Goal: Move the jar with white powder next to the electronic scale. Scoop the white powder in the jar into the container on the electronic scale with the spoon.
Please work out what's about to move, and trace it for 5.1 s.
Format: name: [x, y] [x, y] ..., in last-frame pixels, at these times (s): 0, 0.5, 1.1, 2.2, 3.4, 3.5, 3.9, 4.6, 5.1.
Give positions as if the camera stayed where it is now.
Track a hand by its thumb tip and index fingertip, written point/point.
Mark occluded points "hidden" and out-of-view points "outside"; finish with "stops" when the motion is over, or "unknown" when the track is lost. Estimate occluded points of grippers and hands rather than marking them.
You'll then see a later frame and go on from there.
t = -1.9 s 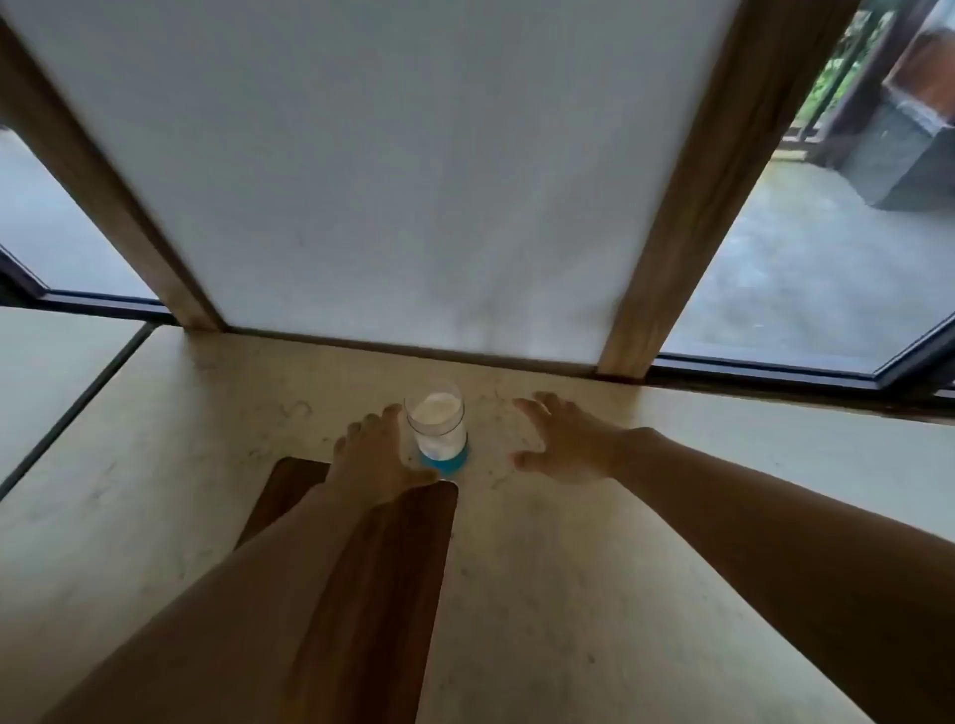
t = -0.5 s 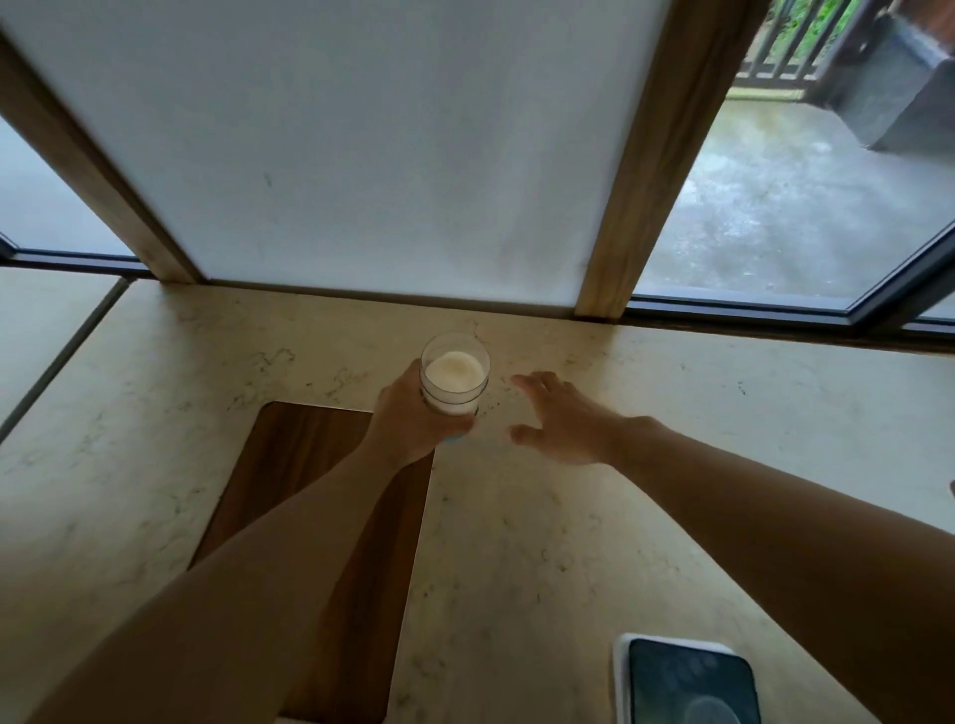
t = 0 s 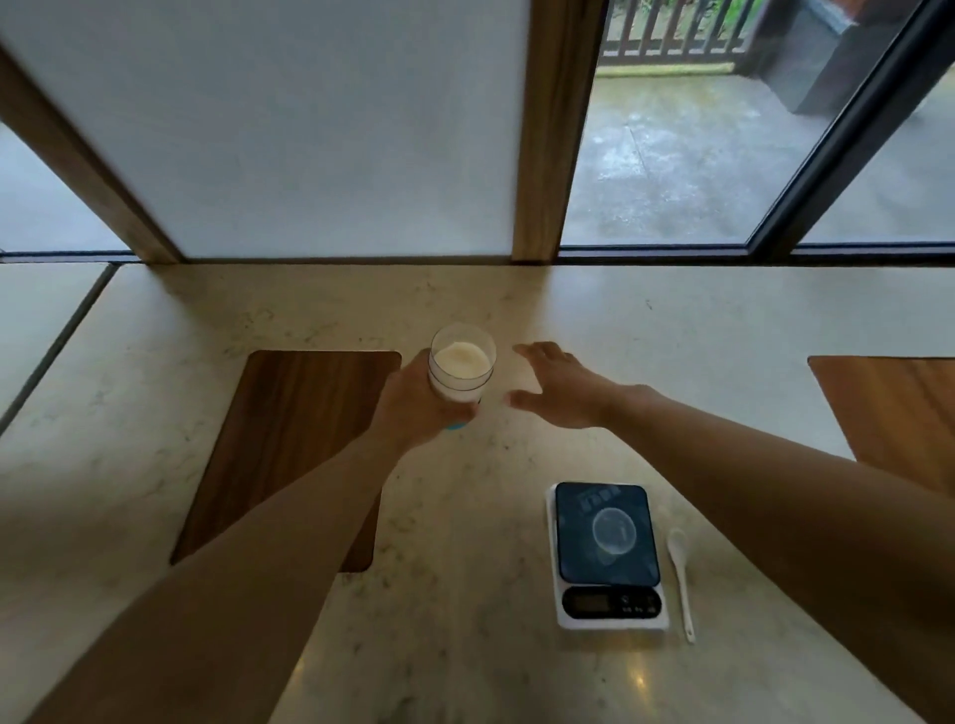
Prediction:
clear jar of white powder with blue base: [460, 376] [524, 476] [540, 521] [539, 537] [559, 543] [559, 543] [562, 543] [564, 540] [554, 529]
white plastic spoon: [682, 576] [682, 576] [682, 576] [696, 568] [590, 544] [589, 546] [591, 548] [601, 540] [619, 526]
left hand: [480, 409]/[455, 358] [540, 519]/[513, 448] [557, 563]/[531, 491] [558, 581]/[529, 507] [565, 581]/[554, 507] [565, 581]/[554, 509] [565, 584]/[555, 511] [577, 581]/[554, 511] [565, 569]/[541, 509]
right hand: [503, 397]/[516, 343] [604, 490]/[621, 435] [687, 588]/[702, 560] [694, 584]/[709, 613] [616, 543]/[626, 555] [613, 542]/[624, 556] [617, 538]/[621, 561] [631, 529]/[631, 557] [661, 518]/[653, 540]

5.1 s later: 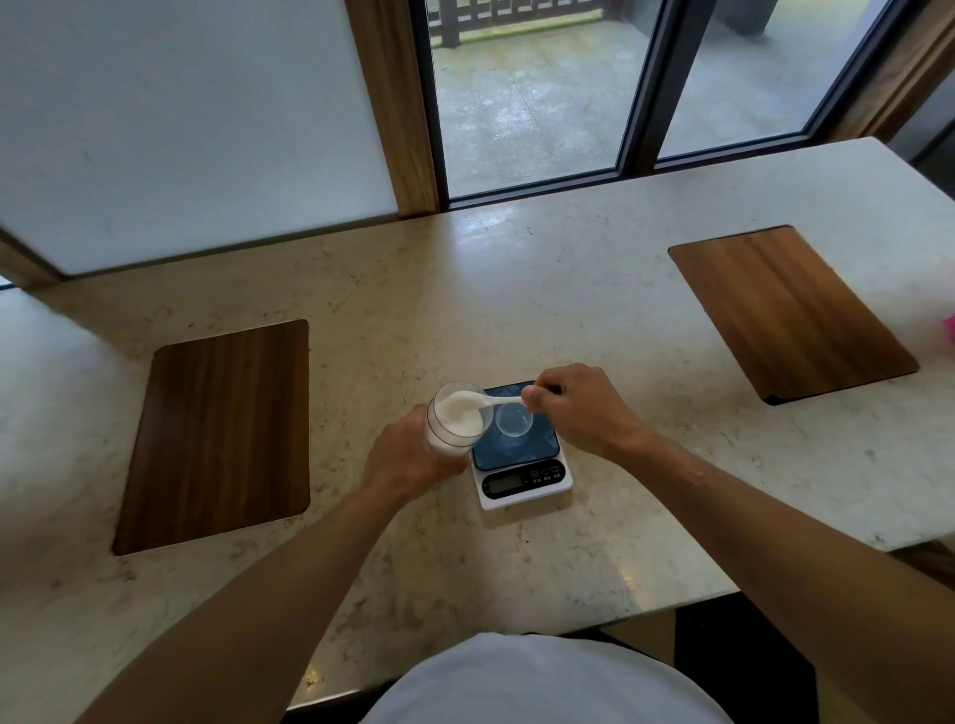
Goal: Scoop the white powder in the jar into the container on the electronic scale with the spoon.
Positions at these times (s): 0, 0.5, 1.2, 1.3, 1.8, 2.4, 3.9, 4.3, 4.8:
clear jar of white powder with blue base: [454, 424] [438, 432] [438, 440] [438, 441] [440, 438] [445, 436] [452, 445] [447, 436] [437, 430]
white plastic spoon: [497, 400] [526, 395] [533, 416] [533, 415] [532, 410] [534, 389] [470, 445] [471, 431] [489, 399]
left hand: [469, 454]/[444, 413] [458, 464]/[430, 424] [457, 475]/[428, 433] [458, 475]/[428, 433] [459, 471]/[427, 427] [464, 468]/[435, 429] [462, 474]/[436, 430] [461, 469]/[429, 426] [459, 459]/[427, 427]
right hand: [527, 383]/[527, 405] [560, 385]/[559, 411] [559, 406]/[561, 430] [557, 406]/[560, 428] [551, 401]/[559, 415] [559, 392]/[570, 402] [488, 430]/[495, 452] [492, 416]/[495, 436] [524, 387]/[527, 411]

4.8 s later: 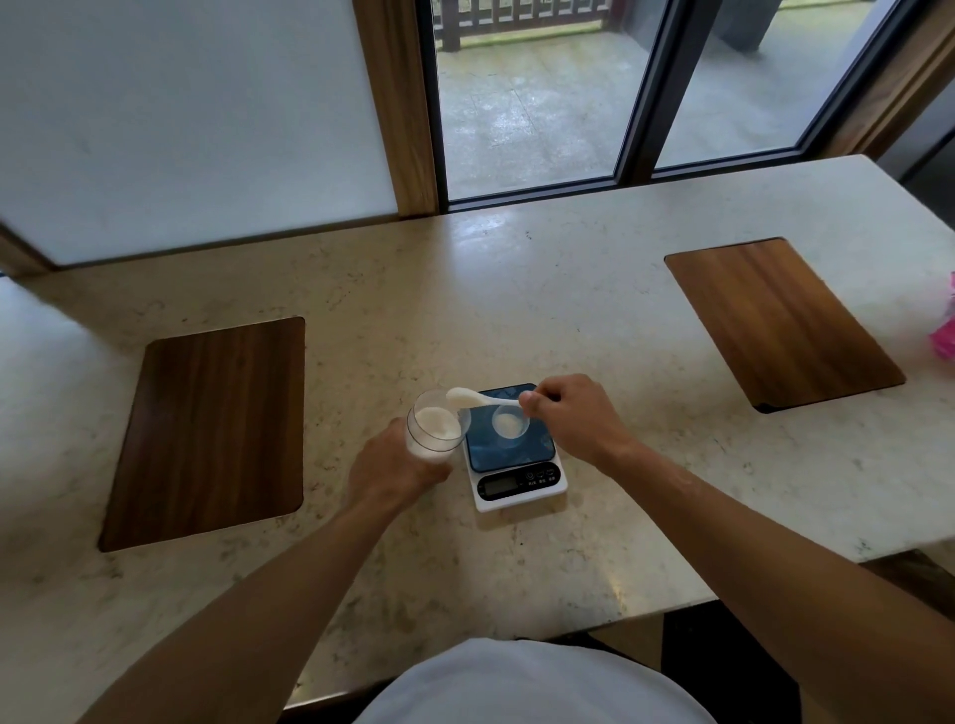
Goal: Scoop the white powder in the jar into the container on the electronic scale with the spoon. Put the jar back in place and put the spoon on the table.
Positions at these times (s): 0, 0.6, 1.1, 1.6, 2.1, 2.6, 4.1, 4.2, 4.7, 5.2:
clear jar of white powder with blue base: [434, 430] [415, 438] [416, 441] [418, 441] [421, 439] [413, 432] [307, 304] [300, 291] [283, 269] [281, 268]
white plastic spoon: [488, 400] [523, 414] [531, 417] [532, 414] [529, 411] [522, 399] [361, 300] [358, 295] [351, 280] [352, 278]
left hand: [456, 459]/[424, 427] [442, 468]/[402, 433] [440, 469]/[403, 439] [443, 468]/[405, 439] [444, 468]/[409, 441] [446, 454]/[403, 428] [335, 311]/[293, 300] [329, 297]/[287, 291] [313, 275]/[271, 268] [312, 271]/[269, 267]
right hand: [523, 389]/[526, 413] [551, 405]/[550, 426] [554, 411]/[554, 429] [550, 410]/[554, 425] [547, 410]/[556, 421] [545, 397]/[551, 410] [369, 316]/[367, 318] [365, 310]/[362, 312] [363, 296]/[355, 294] [362, 297]/[356, 295]

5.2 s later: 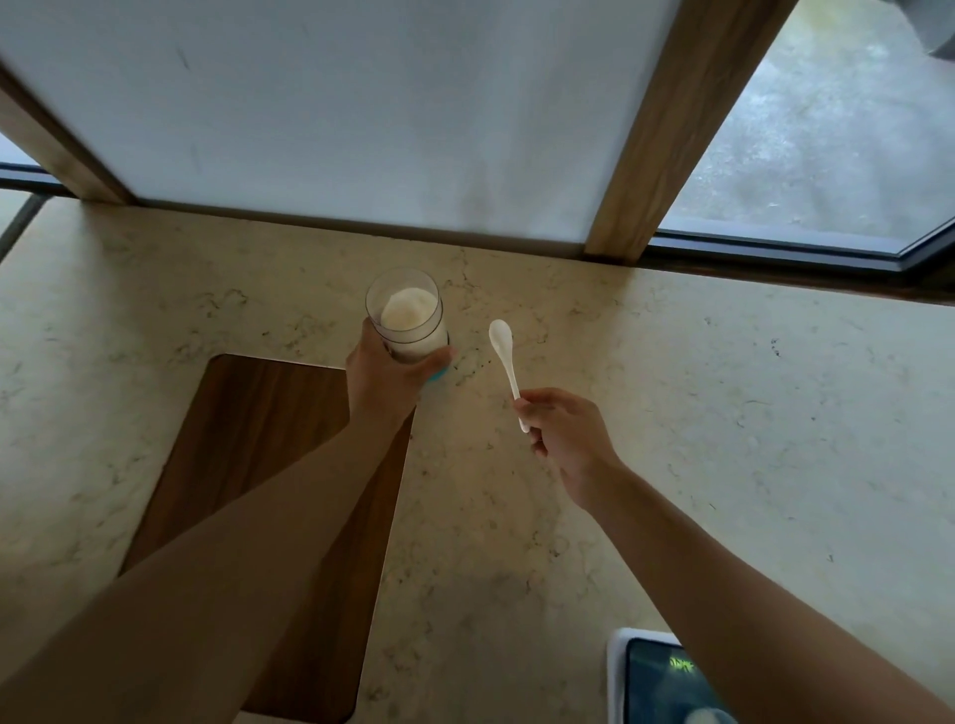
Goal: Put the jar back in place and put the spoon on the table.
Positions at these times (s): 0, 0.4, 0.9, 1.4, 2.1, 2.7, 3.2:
white plastic spoon: [510, 372] [524, 386] [638, 528] [824, 664] outside outside outside
left hand: [458, 350]/[394, 309] [451, 382]/[367, 332] [516, 504]/[414, 415] outside/[549, 575] outside/[601, 681] outside/[599, 710] outside/[594, 697]
right hand: [517, 407]/[510, 401] [531, 431]/[523, 421] [640, 530]/[636, 523] [813, 716]/[803, 695] outside outside outside

